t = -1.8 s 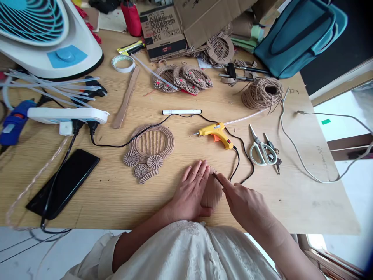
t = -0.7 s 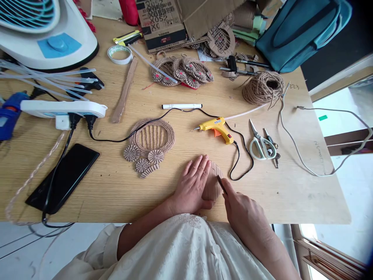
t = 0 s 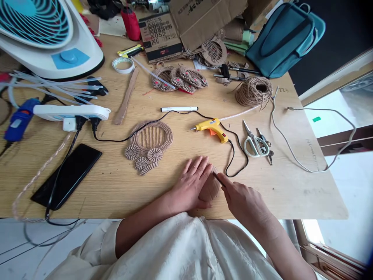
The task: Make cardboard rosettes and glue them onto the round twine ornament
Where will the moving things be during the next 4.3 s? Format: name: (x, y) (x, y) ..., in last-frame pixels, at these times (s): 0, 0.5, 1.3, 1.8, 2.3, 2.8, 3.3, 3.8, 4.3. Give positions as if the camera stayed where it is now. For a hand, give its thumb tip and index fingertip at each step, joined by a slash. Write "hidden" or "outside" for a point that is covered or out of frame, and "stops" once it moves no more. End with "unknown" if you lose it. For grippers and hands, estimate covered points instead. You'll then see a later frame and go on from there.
round cardboard disc: (209, 187) (208, 183) (205, 179) (206, 180) (205, 180) (203, 174) (206, 177) stops
yellow and black utility knife: (221, 181) (221, 184) (217, 175) (216, 177) (217, 182) (215, 173) (216, 173) (219, 178) (220, 183)
left hand: (211, 205)/(212, 165) (212, 200)/(210, 163) (211, 200)/(203, 161) (209, 197)/(204, 161) (211, 196)/(204, 160) (209, 188)/(196, 156) (210, 194)/(207, 158) (210, 192)/(206, 157) (210, 190)/(206, 157)
right hand: (227, 188)/(219, 174) (226, 195)/(221, 179) (222, 182)/(214, 170) (221, 185)/(215, 172) (221, 191)/(218, 177) (222, 183)/(214, 171) (223, 180)/(215, 169) (224, 185)/(218, 173) (220, 190)/(218, 179)

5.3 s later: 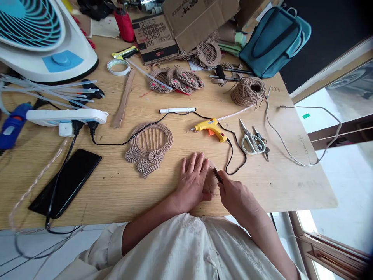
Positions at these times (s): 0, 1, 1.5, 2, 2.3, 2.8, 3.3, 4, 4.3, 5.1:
yellow and black utility knife: (220, 179) (221, 185) (223, 180) (223, 180) (223, 183) (224, 189) (224, 178) (223, 182) (223, 183) (232, 183)
left hand: (211, 192)/(208, 160) (213, 192)/(208, 160) (210, 190)/(199, 161) (214, 197)/(211, 163) unknown
right hand: (221, 185)/(217, 178) (222, 192)/(219, 182) (226, 186)/(220, 181) (226, 186)/(220, 177) (225, 190)/(221, 181) (225, 197)/(221, 187) (226, 183)/(220, 175) (226, 189)/(223, 177) (226, 191)/(222, 182) (230, 186)/(225, 177)

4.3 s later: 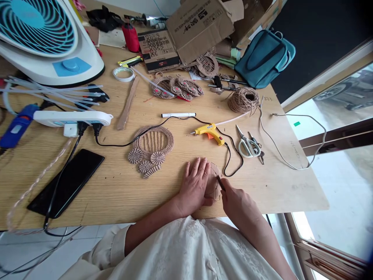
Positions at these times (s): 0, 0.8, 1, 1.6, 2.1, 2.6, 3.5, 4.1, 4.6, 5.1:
round cardboard disc: hidden (210, 183) (206, 177) (200, 179) (200, 179) (200, 180) (205, 184) (206, 182) stops
yellow and black utility knife: (222, 185) (230, 184) (228, 184) (218, 175) (212, 176) (214, 179) (217, 180) (219, 179) (222, 186) (223, 178)
right hand: (225, 192)/(221, 184) (229, 187)/(224, 179) (223, 178)/(219, 169) (218, 177)/(212, 172) (216, 181)/(209, 174) (218, 185)/(213, 182) (221, 185)/(216, 180) (223, 184)/(217, 180) (224, 191)/(219, 184) (225, 182)/(220, 179)

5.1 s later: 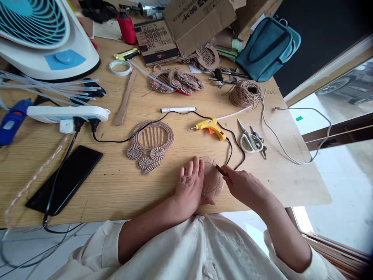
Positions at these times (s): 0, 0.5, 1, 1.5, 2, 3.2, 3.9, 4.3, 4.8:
round cardboard disc: (209, 178) (212, 181) (213, 183) (216, 186) (216, 187) (208, 178) (207, 175) stops
yellow and black utility knife: (224, 173) (226, 178) (228, 181) (230, 189) (231, 187) (221, 183) (217, 170) (216, 172) (216, 176)
left hand: (212, 197)/(203, 159) (212, 197)/(213, 162) (217, 199)/(209, 162) (217, 203)/(217, 168) (218, 205)/(216, 169) (210, 189)/(206, 160) (213, 190)/(208, 158) (213, 187)/(207, 157) (212, 186)/(207, 157)
right hand: (227, 177)/(221, 174) (228, 182)/(224, 176) (231, 185)/(224, 182) (232, 195)/(228, 190) (232, 191)/(227, 190) (221, 186)/(218, 184) (220, 175)/(216, 170) (219, 179)/(216, 174) (219, 183)/(217, 179)

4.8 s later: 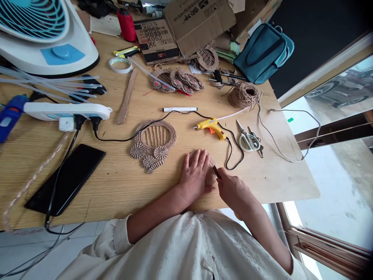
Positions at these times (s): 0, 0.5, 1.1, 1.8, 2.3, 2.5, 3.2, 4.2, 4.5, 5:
round cardboard disc: (209, 173) (210, 173) (209, 173) (208, 172) (208, 175) (212, 159) (205, 147) (208, 158) (208, 158) (208, 164)
yellow and black utility knife: (218, 174) (223, 173) (222, 176) (255, 171) (275, 157) (278, 161) stops
right hand: (221, 181)/(218, 177) (224, 176)/(220, 177) (224, 182)/(221, 178) (248, 170)/(247, 168) (269, 154)/(276, 151) (240, 151)/(236, 142) (210, 139)/(206, 137) (209, 148)/(214, 150) (209, 149)/(215, 151) (207, 155)/(212, 154)

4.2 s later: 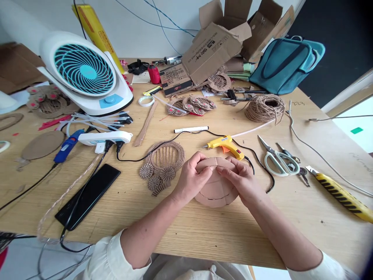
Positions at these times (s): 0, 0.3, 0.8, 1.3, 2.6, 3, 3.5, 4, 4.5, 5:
round cardboard disc: (216, 183) (217, 183) (216, 190) (216, 189) (213, 191) (216, 193) (218, 188) (220, 189) (219, 194) (221, 191)
left hand: (212, 167)/(208, 168) (211, 168)/(209, 169) (212, 174)/(211, 173) (210, 171)/(209, 171) (216, 171)/(210, 175) (216, 172)/(211, 176) (215, 169)/(210, 171) (215, 171)/(211, 173) (219, 174)/(210, 179) (218, 169)/(209, 177)
right hand: (216, 170)/(225, 172) (216, 171)/(226, 174) (214, 178)/(223, 177) (215, 174)/(222, 176) (211, 182)/(218, 180) (211, 181)/(217, 179) (215, 180)/(218, 178) (214, 180)/(220, 181) (215, 185)/(219, 186) (216, 183)/(221, 183)

